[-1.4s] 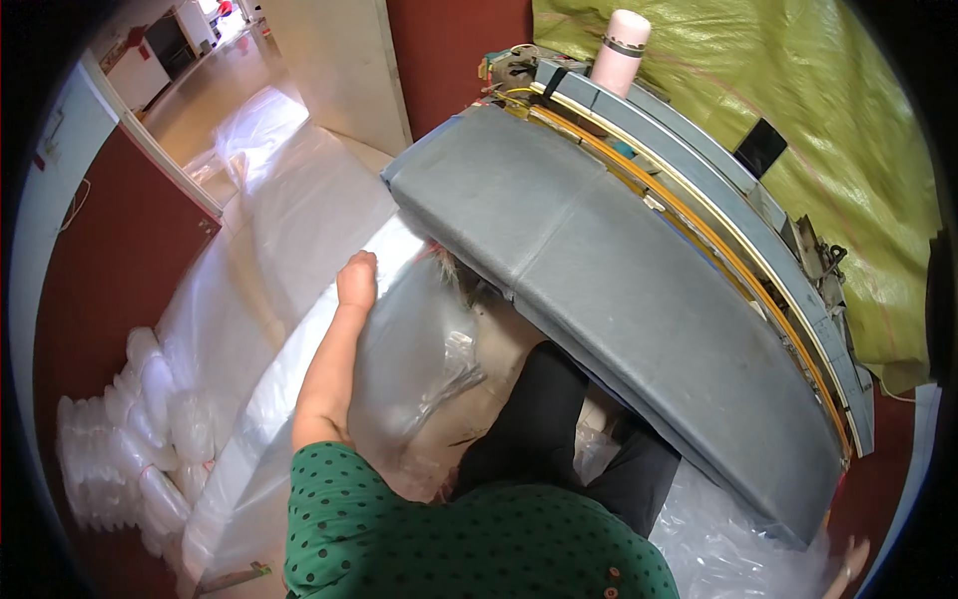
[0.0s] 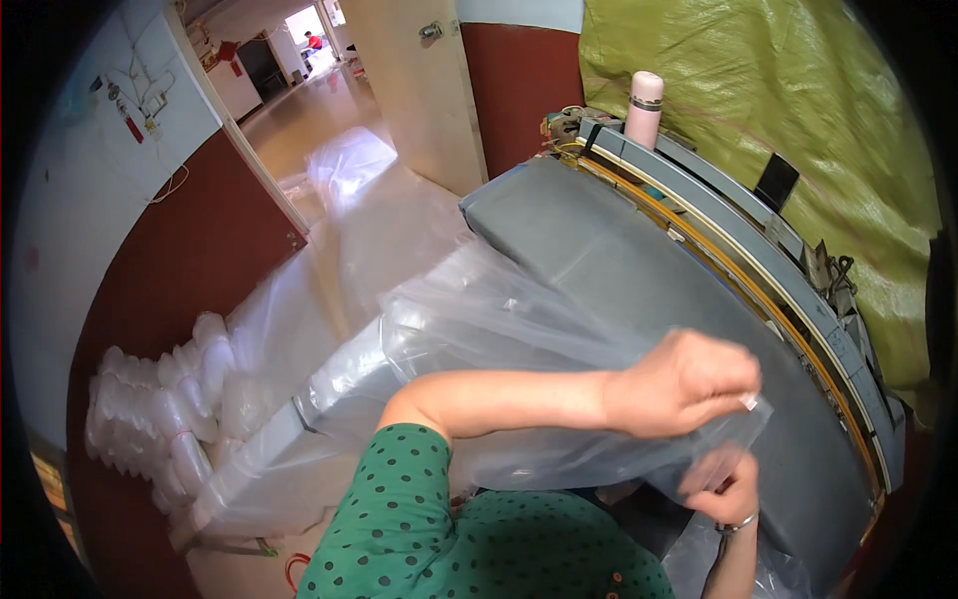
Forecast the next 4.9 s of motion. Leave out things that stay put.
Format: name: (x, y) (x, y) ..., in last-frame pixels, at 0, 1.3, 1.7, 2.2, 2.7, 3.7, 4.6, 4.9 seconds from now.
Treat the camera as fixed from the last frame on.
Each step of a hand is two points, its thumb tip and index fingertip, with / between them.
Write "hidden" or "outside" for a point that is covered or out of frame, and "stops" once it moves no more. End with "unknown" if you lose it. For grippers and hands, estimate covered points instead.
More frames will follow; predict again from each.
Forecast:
clear plastic sheet: (524, 352) (731, 430) (703, 428) (643, 357) (509, 346) (464, 349) (618, 384) (802, 461)
left hand: (746, 406)/(743, 393) (581, 219)/(568, 193) (505, 189)/(502, 173) (487, 177)/(483, 171) (313, 397)/(294, 396) (399, 342)/(401, 344) (721, 66)/(728, 58) (785, 185)/(782, 195)

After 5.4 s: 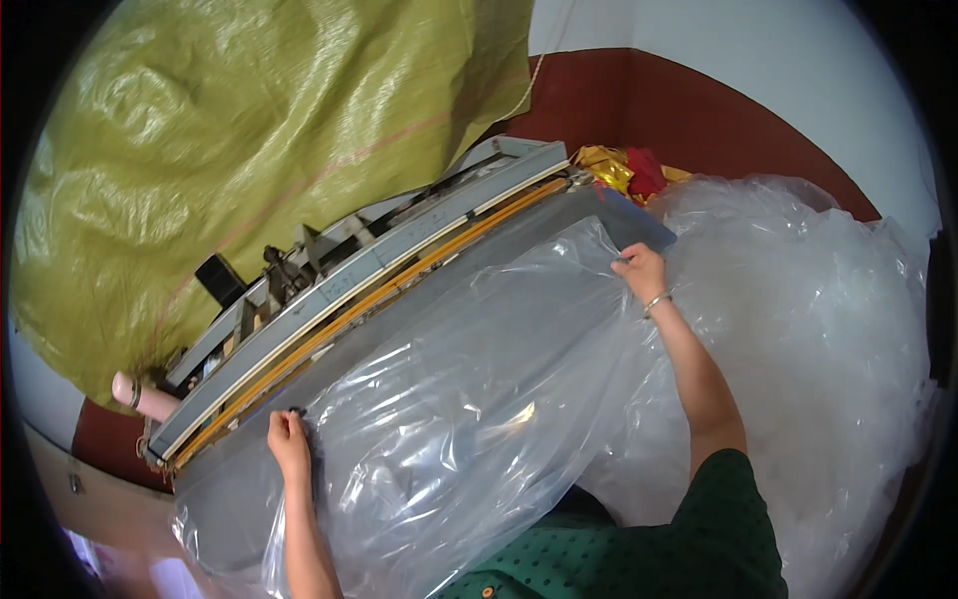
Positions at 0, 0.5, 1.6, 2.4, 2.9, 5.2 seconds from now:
clear plastic sheet: (464, 412) (467, 413) (490, 412) (381, 503) (390, 484) (398, 421)
left hand: (290, 411)/(294, 422) (308, 412)/(308, 423) (336, 405)/(332, 403) (215, 587)/(215, 577) (241, 507)/(224, 492) (176, 471)/(180, 471)
right hand: (616, 261)/(628, 250) (587, 267)/(586, 234) (625, 249)/(641, 244) (638, 227)/(645, 225) (651, 218)/(657, 219) (568, 177)/(568, 183)

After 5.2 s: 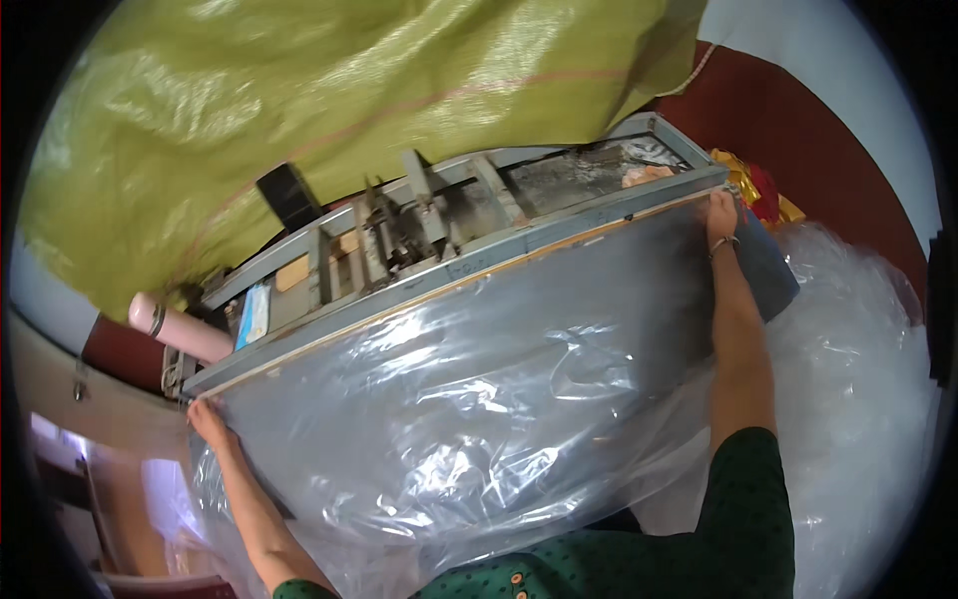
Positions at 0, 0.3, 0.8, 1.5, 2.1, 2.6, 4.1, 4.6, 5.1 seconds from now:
clear plastic sheet: (486, 412) (454, 443) (398, 525) (505, 498) (518, 471) (555, 412) (476, 469) (469, 461) (481, 432)
left hand: (197, 401)/(201, 400) (213, 418)/(214, 420) (241, 516)/(239, 516) (330, 543)/(328, 541) (195, 448)/(186, 441) (310, 392)/(305, 383) (295, 484)/(276, 458) (315, 473)/(292, 448) (265, 466)/(252, 457)
right hand: (713, 188)/(710, 193) (734, 216)/(736, 208) (375, 433)/(348, 399) (768, 261)/(770, 259) (764, 252)/(771, 258) (759, 253)/(765, 256) (762, 241)/(766, 234) (765, 240)/(768, 242) (764, 239)/(767, 242)

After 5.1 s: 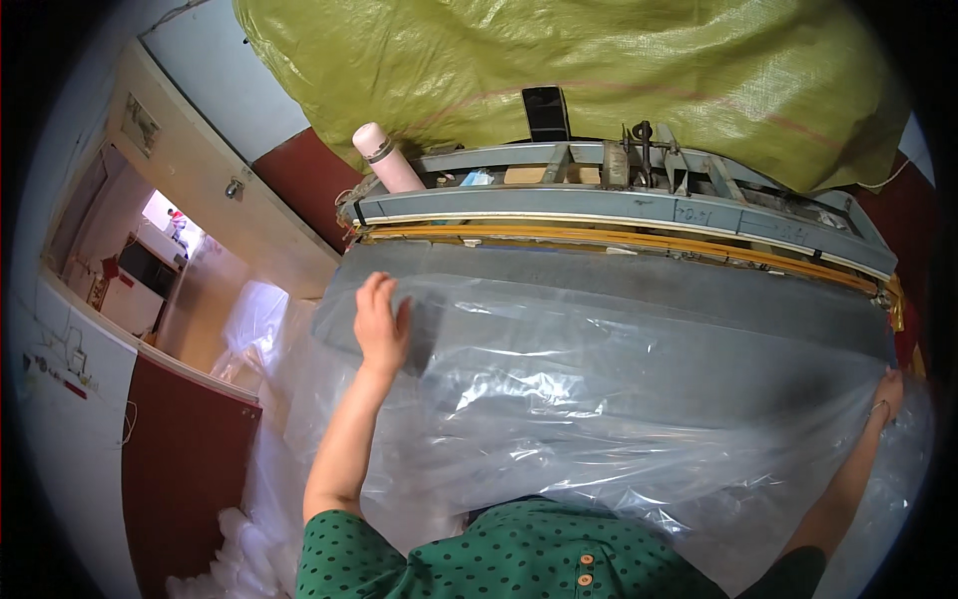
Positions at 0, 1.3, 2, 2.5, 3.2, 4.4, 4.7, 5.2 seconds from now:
clear plastic sheet: (584, 412) (626, 383) (631, 361) (578, 368) (564, 397) (611, 423) (621, 386) (630, 364)
left hand: (409, 305)/(405, 289) (378, 252)/(380, 258) (372, 239)/(372, 242) (376, 250)/(375, 250) (385, 365)/(362, 330) (453, 276)/(449, 275) (404, 248)/(408, 254) (410, 231)/(411, 237)
right hand: (892, 366)/(893, 372) (867, 302)/(867, 310) (868, 293)/(871, 296) (753, 216)/(764, 205) (776, 323)/(780, 328) (896, 371)/(894, 367) (875, 317)/(874, 320) (858, 285)/(860, 294)

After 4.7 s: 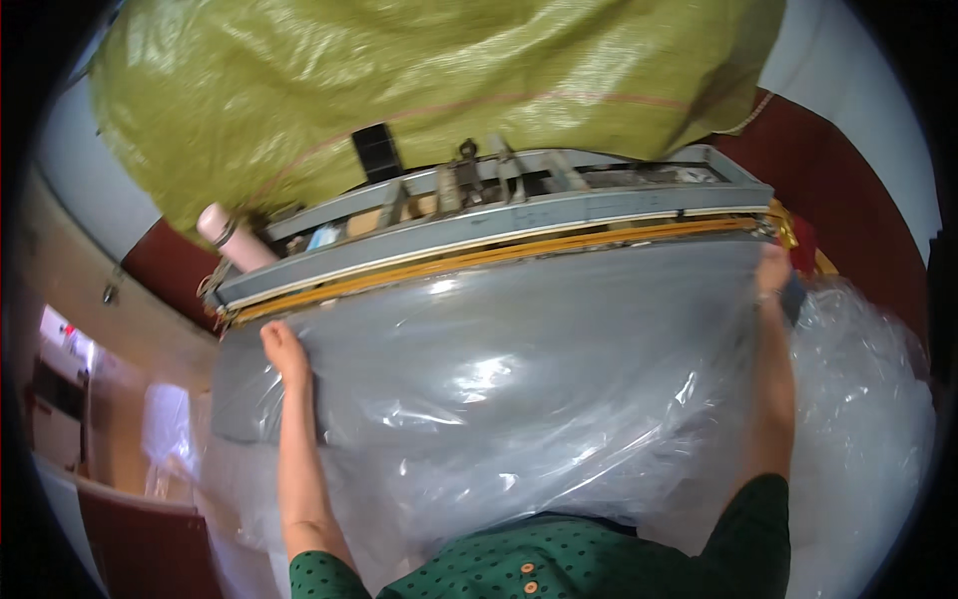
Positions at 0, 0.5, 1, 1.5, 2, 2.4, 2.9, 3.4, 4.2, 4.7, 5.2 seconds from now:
clear plastic sheet: (524, 397) (527, 374) (519, 387) (552, 433) (518, 447) (483, 468) (486, 462) (511, 433) (586, 410) (575, 425) (488, 469)
left hand: (284, 316)/(289, 321) (287, 297)/(289, 303) (281, 323)/(282, 323) (422, 333)/(422, 341) (463, 368)/(446, 371) (424, 389)/(406, 387) (434, 360)/(418, 335) (369, 491)/(366, 447) (709, 402)/(716, 374) (618, 516)/(634, 506) (146, 469)/(140, 476)
right hand: (776, 250)/(776, 253) (750, 228)/(753, 235) (748, 232)/(751, 231) (802, 427)/(809, 431) (774, 336)/(774, 325) (450, 363)/(448, 356) (450, 338)/(447, 349) (799, 276)/(799, 277) (795, 274)/(791, 282) (791, 269)/(788, 278) (792, 267)/(790, 271)

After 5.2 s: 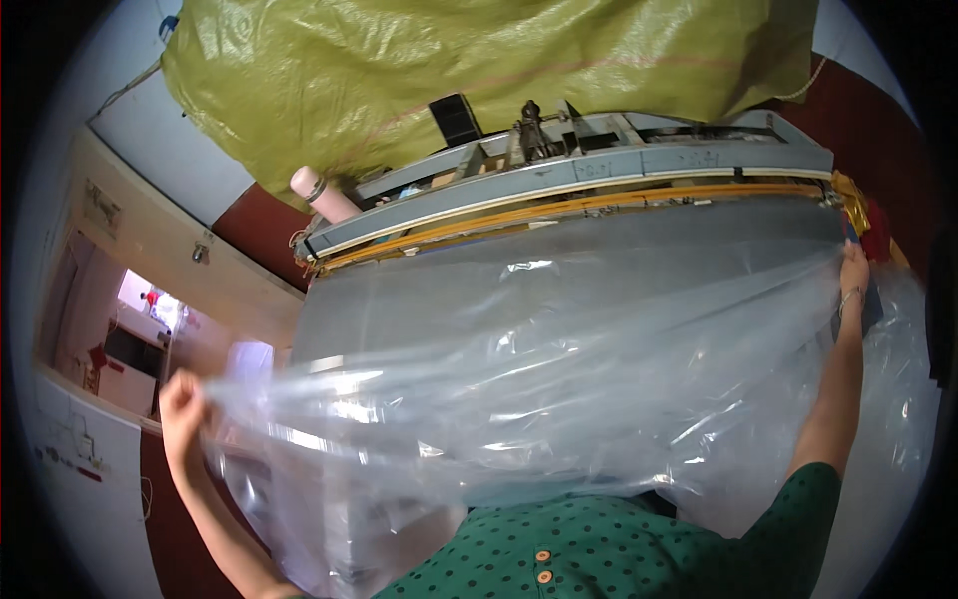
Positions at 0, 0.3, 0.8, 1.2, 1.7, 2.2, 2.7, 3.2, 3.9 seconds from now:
clear plastic sheet: (524, 397) (549, 366) (554, 374) (567, 369) (568, 364) (573, 330) stops
left hand: (207, 389)/(200, 395) (354, 308)/(350, 279) (419, 315)/(414, 291) (426, 279)/(421, 273) (371, 266)/(372, 271) (366, 252)/(368, 262) (362, 257)/(360, 258) (348, 266)/(343, 266) (359, 261)/(357, 262)
right hand: (848, 238)/(847, 244) (855, 247)/(856, 251) (857, 251)/(858, 254) (883, 262)/(877, 259) (836, 214)/(836, 221) (801, 189)/(802, 201) (815, 193)/(813, 195) (798, 190)/(806, 193) (814, 200)/(818, 200)

